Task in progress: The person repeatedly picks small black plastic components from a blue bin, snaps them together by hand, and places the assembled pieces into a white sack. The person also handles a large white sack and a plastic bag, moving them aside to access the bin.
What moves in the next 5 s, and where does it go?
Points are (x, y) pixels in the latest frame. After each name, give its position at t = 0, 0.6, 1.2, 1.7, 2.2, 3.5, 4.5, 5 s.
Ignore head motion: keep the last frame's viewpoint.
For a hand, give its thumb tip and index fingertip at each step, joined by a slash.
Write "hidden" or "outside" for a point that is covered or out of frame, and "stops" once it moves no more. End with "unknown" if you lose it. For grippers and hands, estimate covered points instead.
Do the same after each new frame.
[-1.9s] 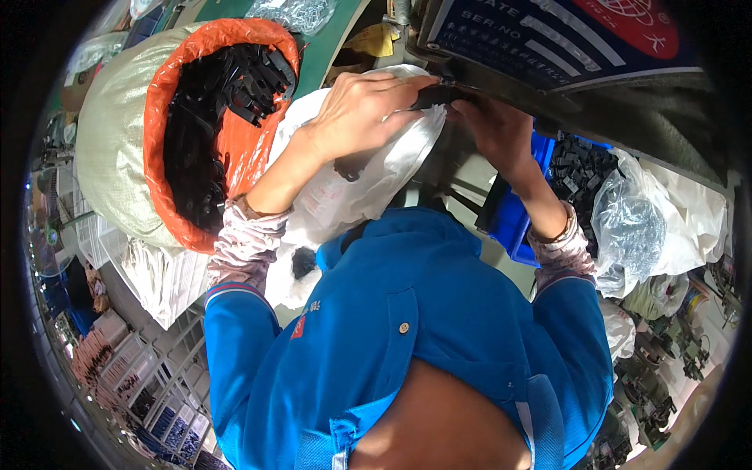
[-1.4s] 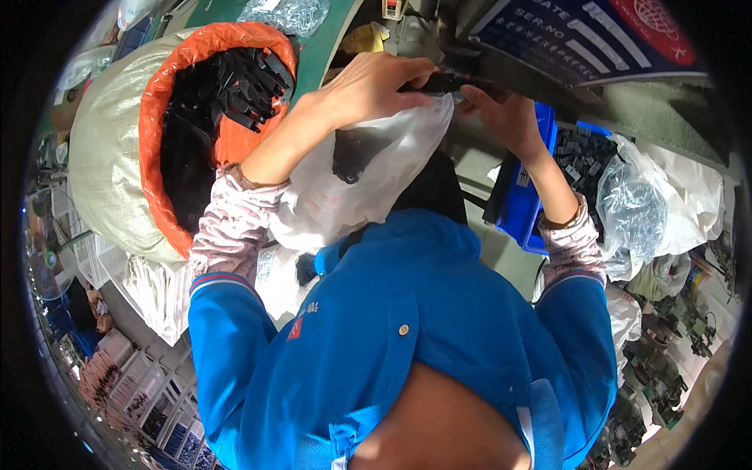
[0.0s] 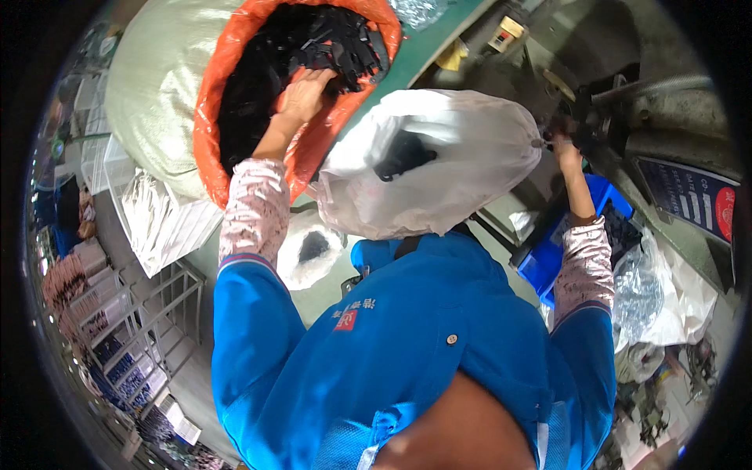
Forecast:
curved black plastic handle: hidden (228, 73) (427, 174) (563, 217) (574, 232) (550, 216) (519, 212) (523, 207)
small metal coil spring: hidden hidden hidden (576, 227) (582, 252) (567, 229) (543, 216) (546, 212)
left hand: (316, 90)/(331, 76) (229, 71)/(225, 71) (418, 134)/(421, 130) (574, 235)/(574, 225) (578, 255)/(579, 245) (563, 232)/(565, 224) (542, 216)/(537, 209) (544, 214)/(540, 207)
right hand: (552, 127)/(553, 121) (541, 134)/(535, 131) (590, 213)/(592, 207) (584, 233)/(579, 223) (588, 260)/(585, 249) (576, 241)/(586, 230) (561, 223)/(558, 202) (565, 218)/(554, 198)

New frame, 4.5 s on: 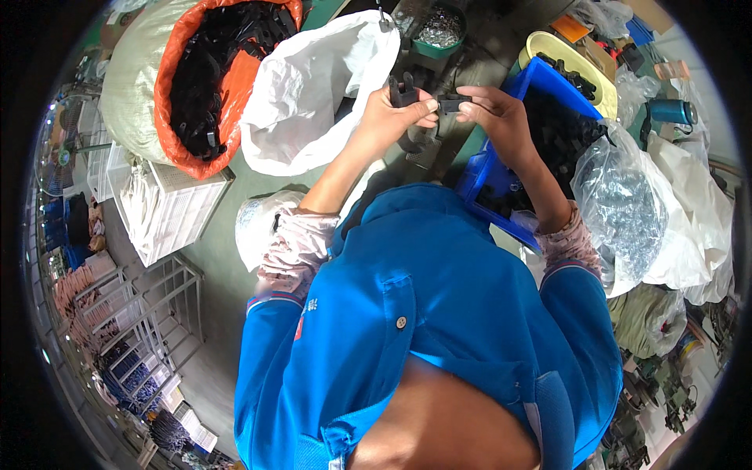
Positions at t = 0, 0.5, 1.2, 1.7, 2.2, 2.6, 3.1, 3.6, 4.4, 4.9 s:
curved black plastic handle: (404, 106) (406, 99) (408, 116) (412, 154) (422, 154) (444, 120) (423, 119) (408, 94) (371, 66) (371, 40)
small metal coil spring: (437, 106) (444, 104) (445, 103) (449, 118) hidden hidden hidden hidden hidden hidden
small black plastic button: (452, 106) (458, 103) (462, 101) (465, 107) (459, 120) (465, 107) hidden hidden hidden hidden
black plastic connector: hidden hidden hidden hidden hidden hidden hidden (553, 51) (420, 58) (407, 39)
left hand: (432, 104)/(430, 101) (435, 101)/(432, 98) (418, 104)/(421, 98) (439, 137)/(450, 124) (450, 137)/(454, 126) (460, 124)/(445, 109) (430, 118)/(411, 127) (419, 101)/(400, 108) (383, 74)/(357, 73) (366, 51)/(364, 41)
right hand: (465, 109)/(458, 91) (471, 105)/(460, 93) (475, 101)/(464, 90) (480, 102)/(472, 93) (469, 114)/(464, 108) (479, 116)/(469, 107) (564, 55)/(569, 60) (568, 48)/(562, 43) (426, 65)/(423, 52) (407, 48)/(405, 32)

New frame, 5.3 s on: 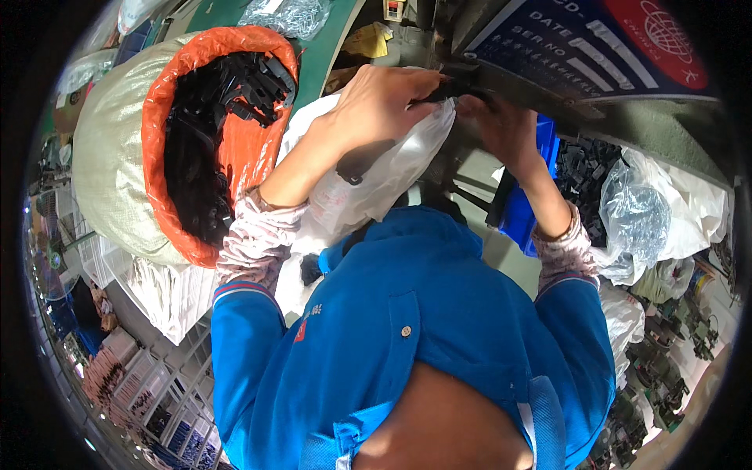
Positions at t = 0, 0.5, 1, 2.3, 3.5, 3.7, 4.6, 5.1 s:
curved black plastic handle: hidden hidden hidden (243, 143) (519, 145) (506, 146) (484, 177) (472, 169)
small black plastic button: hidden hidden hidden hidden (537, 169) (533, 172) (512, 179) (509, 160)
left hand: (429, 110)/(435, 81) (417, 111)/(414, 94) (416, 109)/(412, 90) (239, 150)/(240, 125) (547, 158)/(545, 151) (534, 163)/(534, 146) (511, 181)/(507, 157) (491, 170)/(491, 167)
right hand: (463, 103)/(462, 88) (484, 80)/(469, 75) (466, 88)/(468, 73) (442, 77)/(436, 80) (547, 175)/(547, 167) (532, 182)/(533, 179) (528, 171)/(519, 159) (523, 167)/(509, 152)

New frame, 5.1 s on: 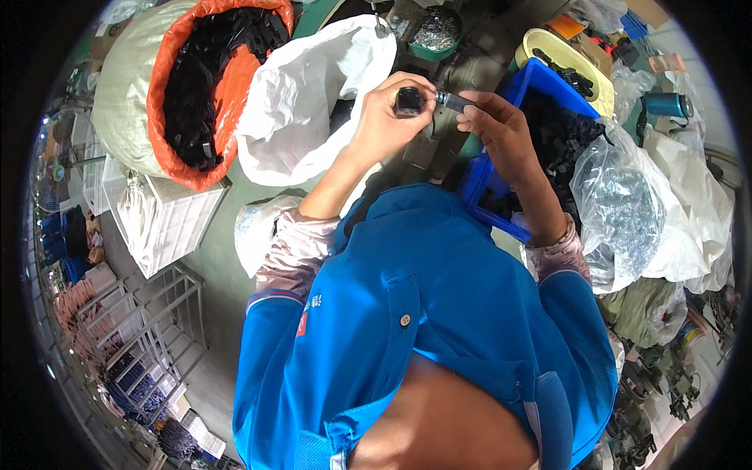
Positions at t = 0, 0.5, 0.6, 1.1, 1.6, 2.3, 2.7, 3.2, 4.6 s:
curved black plastic handle: (409, 102) (403, 90) (409, 105) (415, 139) (422, 147) (443, 122) (430, 124) (385, 132) (386, 81)
small black plastic button: (457, 103) (461, 100) (464, 99) (483, 88) (470, 99) (464, 100) hidden hidden hidden
small metal coil spring: (442, 98) (445, 100) (449, 99) (466, 94) (457, 112) hidden hidden hidden hidden
left hand: (431, 106)/(431, 103) (439, 99)/(436, 97) (437, 98)/(430, 95) (430, 114)/(441, 104) (441, 131)/(453, 117) (454, 112)/(448, 95) (439, 107)/(429, 115) (401, 118)/(388, 125) (396, 90)/(377, 89)
right hand: (470, 109)/(460, 98) (472, 105)/(464, 89) (478, 102)/(466, 88) (501, 85)/(490, 76) (482, 94)/(474, 84) (473, 106)/(463, 99) (555, 33)/(552, 29) (546, 53)/(548, 50) (453, 71)/(451, 51)

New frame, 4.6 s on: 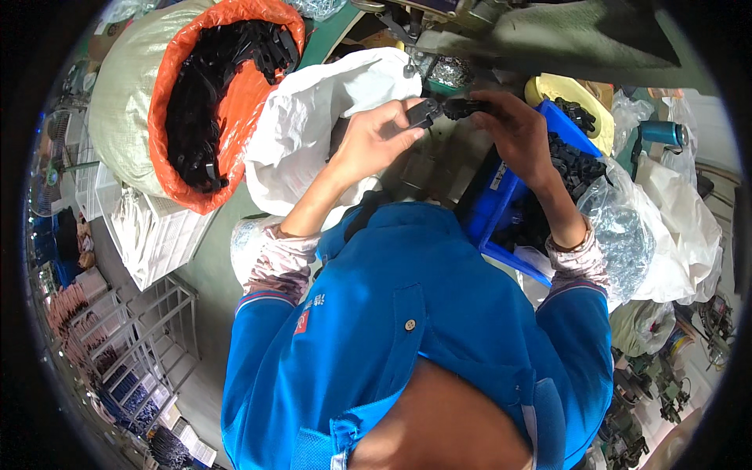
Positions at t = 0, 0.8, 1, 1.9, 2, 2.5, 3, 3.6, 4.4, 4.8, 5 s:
curved black plastic handle: (408, 121) (396, 87) (393, 74) (387, 70) (385, 71) (328, 119) hidden hidden hidden hidden hidden
black plastic connector: (463, 108) (428, 79) (422, 63) (437, 74) (436, 75) (362, 125) hidden hidden hidden hidden hidden
curved black plastic handle: hidden hidden hidden hidden hidden hidden (263, 69) (258, 91) (498, 158) (505, 187) (488, 183)
small black plastic button: hidden hidden hidden hidden hidden hidden hidden hidden (540, 186) (518, 201) (506, 201)
left hand: (419, 134)/(400, 131) (387, 96)/(388, 82) (389, 83)/(401, 61) (387, 81)/(387, 69) (384, 82)/(382, 69) (320, 84)/(316, 69) (255, 68)/(256, 51) (223, 83)/(246, 72) (513, 177)/(516, 163) (515, 205)/(521, 193) (503, 202)/(506, 188)
right hand: (476, 118)/(475, 97) (436, 99)/(435, 78) (436, 90)/(437, 68) (459, 75)/(462, 62) (456, 76)/(457, 64) (471, 74)/(472, 61) (448, 77)/(445, 74) (441, 94)/(442, 91) (540, 191)/(540, 180) (529, 201)/(523, 191) (515, 210)/(512, 207)

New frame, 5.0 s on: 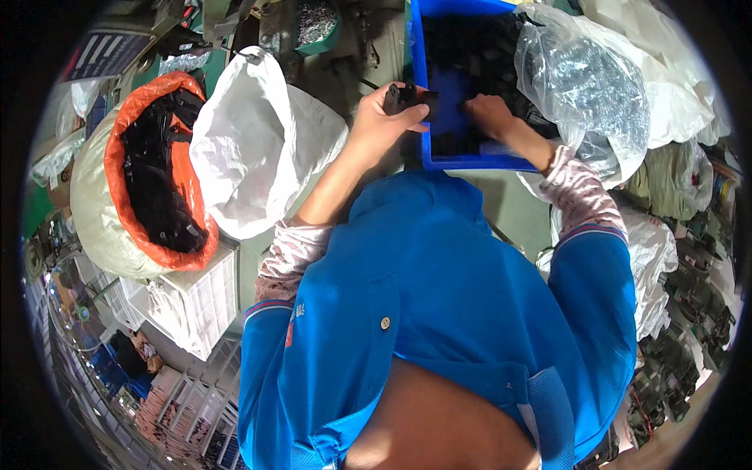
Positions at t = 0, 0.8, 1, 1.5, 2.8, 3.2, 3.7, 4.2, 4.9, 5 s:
curved black plastic handle: (399, 100) (339, 122) (354, 136) (364, 129) (338, 99) (321, 96) (338, 129) (354, 138) (360, 96) (363, 84)
small black plastic button: (430, 106) (357, 92) (351, 91) (355, 88) (380, 86) (371, 84) (385, 51) (370, 69) (365, 68) (372, 58)
small metal coil spring: hidden (390, 91) (368, 101) (372, 90) (364, 90) (354, 90) (369, 60) (365, 91) hidden hidden
left hand: (425, 109)/(424, 93) (344, 95)/(346, 90) (334, 97)/(344, 97) (344, 93)/(351, 94) (355, 97)/(350, 91) (346, 93)/(344, 89) (358, 113)/(347, 101) (357, 117)/(366, 96) (372, 90)/(352, 76) (373, 79)/(351, 71)
right hand: (476, 114)/(472, 113) (403, 91)/(395, 80) (382, 108)/(377, 98) (384, 94)/(377, 90) (397, 86)/(391, 76) (385, 83)/(379, 75) (402, 41)/(384, 39) (377, 58)/(371, 52) (378, 67)/(373, 66) (387, 62)/(380, 60)

